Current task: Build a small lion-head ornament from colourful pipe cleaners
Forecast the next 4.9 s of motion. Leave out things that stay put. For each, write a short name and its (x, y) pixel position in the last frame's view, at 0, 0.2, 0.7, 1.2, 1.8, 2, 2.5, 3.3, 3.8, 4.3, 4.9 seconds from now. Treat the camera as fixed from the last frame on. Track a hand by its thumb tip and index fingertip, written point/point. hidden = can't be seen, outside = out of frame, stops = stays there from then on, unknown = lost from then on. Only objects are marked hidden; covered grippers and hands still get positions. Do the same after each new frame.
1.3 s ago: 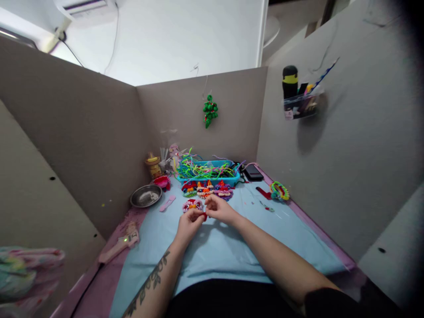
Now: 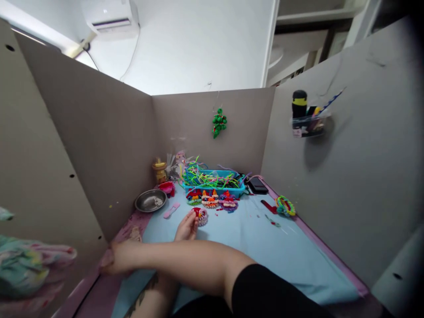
pink hot glue gun: (132, 236) (137, 231) (150, 218) (191, 177) (229, 211) (226, 214) (224, 217) (223, 218) (223, 216) (224, 216) (223, 201)
left hand: (195, 213)/(195, 212) (196, 213)/(195, 212) (196, 213)/(194, 212) (190, 211)/(190, 211) (200, 216)/(200, 216) stops

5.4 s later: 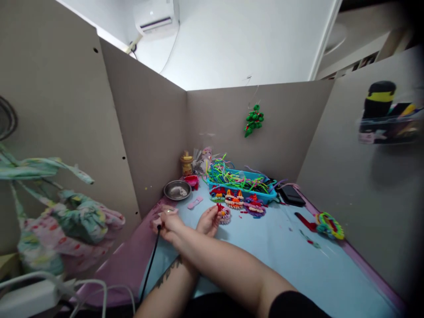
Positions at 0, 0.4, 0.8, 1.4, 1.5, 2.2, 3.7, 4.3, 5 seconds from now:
small red pipe-cleaner piece: (219, 207) (216, 207) (225, 209) (229, 213) stops
left hand: (219, 207)/(219, 208) (216, 208)/(216, 207) (226, 211)/(223, 210) (229, 213)/(226, 213) stops
right hand: (154, 212)/(160, 213) (183, 231)/(185, 230) (228, 214)/(227, 218) (230, 214)/(229, 219) stops

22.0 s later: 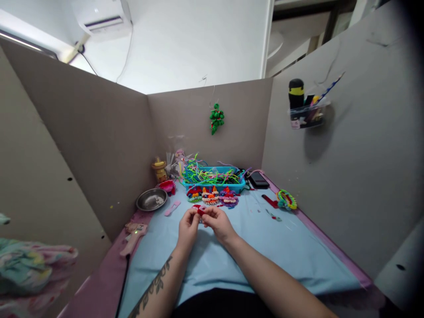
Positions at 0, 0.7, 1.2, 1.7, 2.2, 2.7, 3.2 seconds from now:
pink hot glue gun: (134, 234) (134, 234) (134, 234) (141, 227) (206, 191) (216, 207) (212, 214)
small red pipe-cleaner piece: (200, 212) (174, 207) (130, 229) (130, 228) (165, 214) (185, 211) (188, 216)
left hand: (200, 214)/(200, 215) (173, 210)/(174, 209) (133, 232)/(130, 233) (131, 232)/(128, 231) (166, 215)/(165, 214) (188, 213)/(186, 215) (189, 219)/(186, 222)
right hand: (202, 216)/(204, 214) (197, 224)/(197, 222) (128, 238)/(136, 242) (131, 232)/(132, 233) (196, 201)/(195, 197) (209, 218)/(205, 209) (207, 225)/(199, 217)

